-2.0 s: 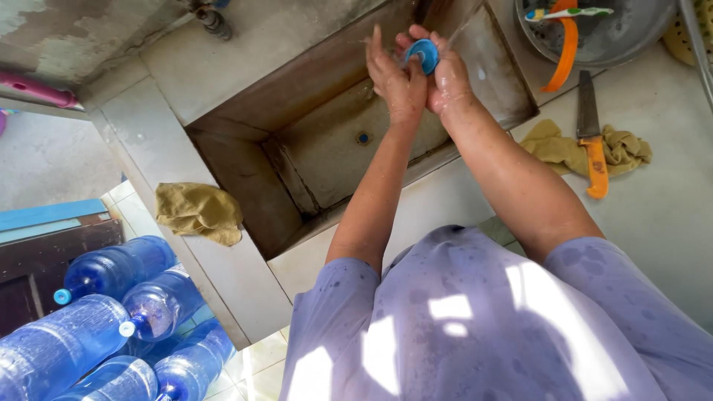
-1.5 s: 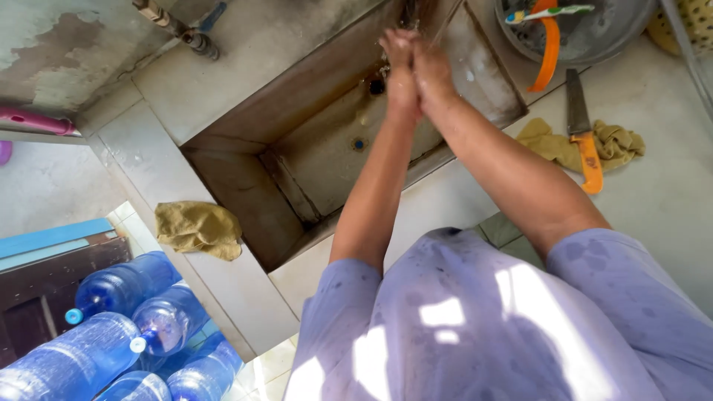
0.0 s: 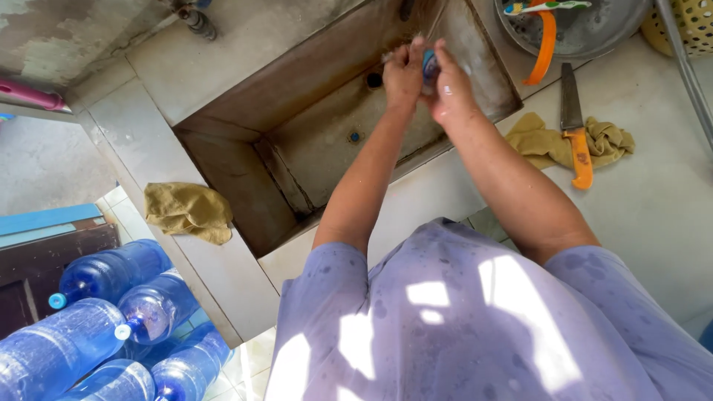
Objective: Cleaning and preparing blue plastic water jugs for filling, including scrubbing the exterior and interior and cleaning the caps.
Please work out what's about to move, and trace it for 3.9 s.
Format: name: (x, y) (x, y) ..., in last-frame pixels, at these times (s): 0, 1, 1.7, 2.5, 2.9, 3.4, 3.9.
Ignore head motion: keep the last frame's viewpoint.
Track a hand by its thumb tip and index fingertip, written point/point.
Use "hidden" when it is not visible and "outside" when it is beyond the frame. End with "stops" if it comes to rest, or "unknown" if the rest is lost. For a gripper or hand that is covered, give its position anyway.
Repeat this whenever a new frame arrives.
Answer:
blue jug cap: (429, 63) (407, 83) (410, 89) (423, 73) (428, 57) (424, 74) (423, 64)
left hand: (417, 45)/(421, 59) (401, 91)/(395, 87) (410, 103)/(402, 91) (430, 67)/(424, 69) (427, 66)/(424, 46) (416, 64)/(415, 57) (394, 52)/(403, 51)
right hand: (440, 42)/(425, 51) (417, 66)/(402, 65) (416, 73)/(407, 73) (437, 79)/(437, 62) (443, 38)/(418, 45) (435, 53)/(420, 59) (428, 36)/(414, 53)

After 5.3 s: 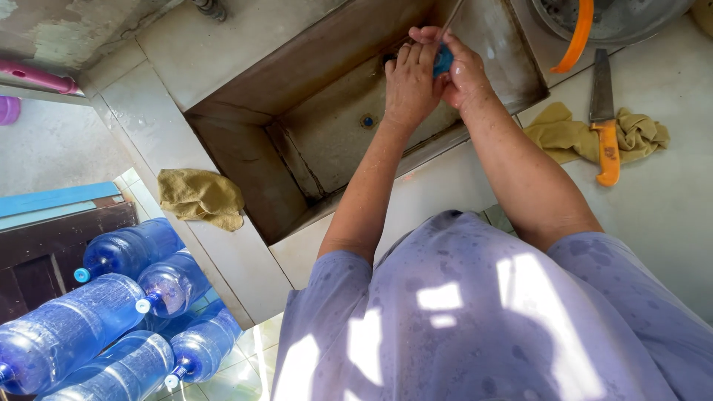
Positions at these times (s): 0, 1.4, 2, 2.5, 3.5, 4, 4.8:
blue jug cap: (442, 59) (420, 53) (453, 42) (426, 56) (418, 66) (416, 70) (570, 161)
left hand: (443, 75)/(435, 42) (429, 72)/(423, 64) (442, 43)/(446, 39) (410, 51)/(418, 56) (420, 87)/(421, 79) (426, 90)/(412, 77) (558, 177)/(573, 149)
right hand: (448, 30)/(425, 33) (436, 29)/(410, 25) (461, 22)/(451, 22) (434, 42)/(426, 47) (432, 60)/(421, 47) (414, 80)/(412, 53) (562, 174)/(564, 162)

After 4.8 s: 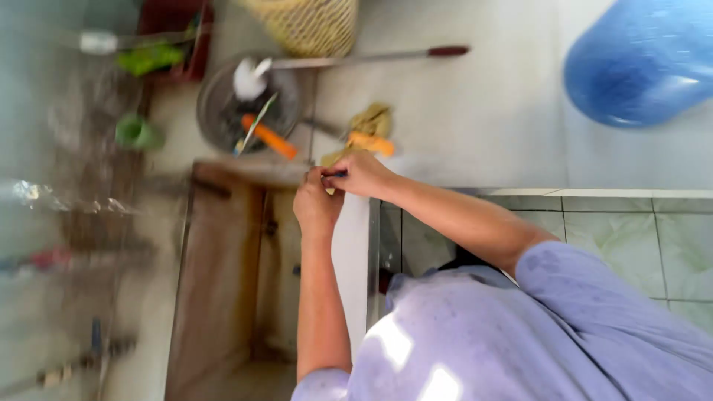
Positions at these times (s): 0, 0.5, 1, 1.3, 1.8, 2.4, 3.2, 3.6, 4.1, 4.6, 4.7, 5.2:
blue jug cap: (332, 176) outside hidden hidden hidden hidden hidden hidden hidden hidden hidden hidden
blue plastic water jug: (644, 61) (644, 61) (644, 61) outside outside outside outside outside outside outside outside outside
left hand: (341, 185)/(329, 171) outside unknown

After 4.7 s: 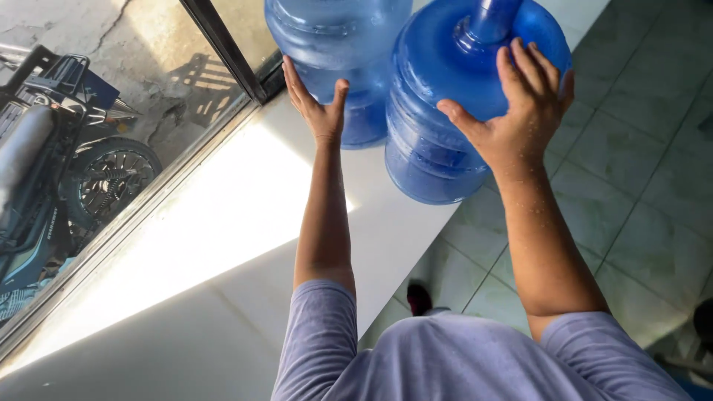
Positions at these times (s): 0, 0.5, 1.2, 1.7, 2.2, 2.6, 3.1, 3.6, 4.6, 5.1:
blue plastic water jug: (468, 100) (480, 83) hidden hidden hidden hidden hidden hidden hidden hidden
pale blue plastic water jug: (338, 61) (325, 106) hidden hidden hidden hidden hidden hidden hidden hidden
left hand: (351, 81)/(286, 59) (358, 90)/(309, 80) (315, 361)/(295, 360) outside outside outside outside outside unknown
right hand: (447, 107)/(502, 52) (452, 95)/(501, 26) (328, 369)/(307, 332) outside outside outside outside outside unknown

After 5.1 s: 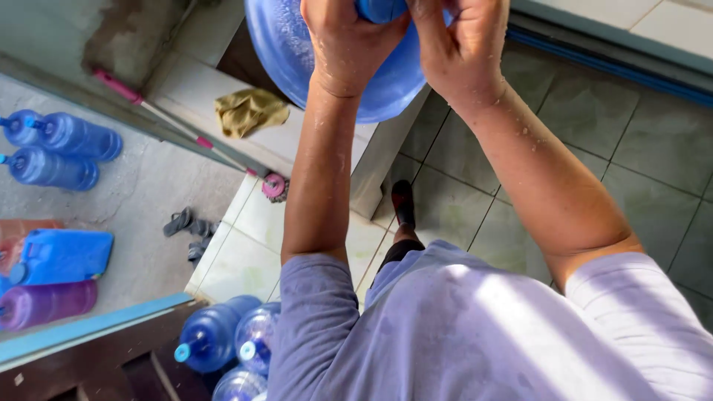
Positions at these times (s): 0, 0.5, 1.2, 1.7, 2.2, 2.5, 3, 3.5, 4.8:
blue water jug with neck seal: (264, 98) outside (381, 68) (381, 84) (369, 101) (374, 95) (376, 91) (377, 104) (384, 104)
blue jug cap: (327, 53) outside (472, 28) (462, 46) stops
orange-handled knife: hidden hidden outside outside outside outside outside outside (394, 18)

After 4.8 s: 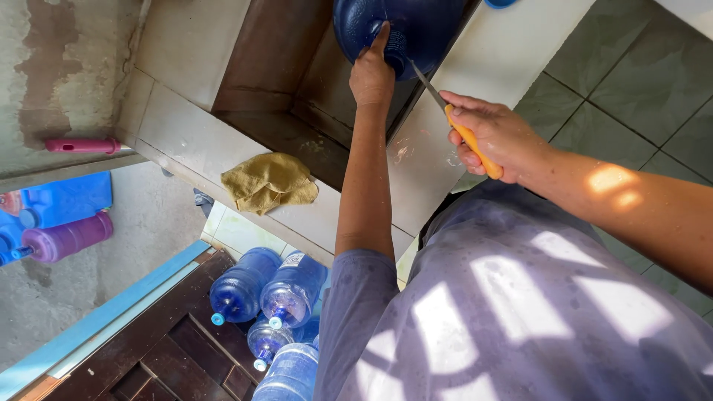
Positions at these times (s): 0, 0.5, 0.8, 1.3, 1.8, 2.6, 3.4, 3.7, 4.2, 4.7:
blue water jug with neck seal: (399, 29) (395, 24) (392, 18) (396, 5) (397, 5) (400, 20) (398, 21) stops
orange-handled knife: (448, 109) (431, 95) (420, 74) (420, 61) (414, 38) (412, 52) (418, 41) (418, 34) (415, 15) (419, 17)
left hand: (379, 63)/(384, 20) (382, 63)/(375, 21) (384, 51)/(372, 35) (384, 46)/(376, 36) (379, 41)/(377, 40) (370, 43)/(372, 33) (369, 38)/(368, 27) (373, 39)/(367, 26) (376, 43)/(369, 30) (380, 41)/(370, 30)
right hand: (453, 111)/(439, 93) (436, 97)/(422, 84) (431, 87)/(420, 71) (444, 82)/(422, 50) (431, 64)/(402, 34) (437, 63)/(424, 47) (428, 40)/(420, 36) (421, 36)/(416, 31) (428, 15)/(418, 10) (443, 17)/(435, 16)

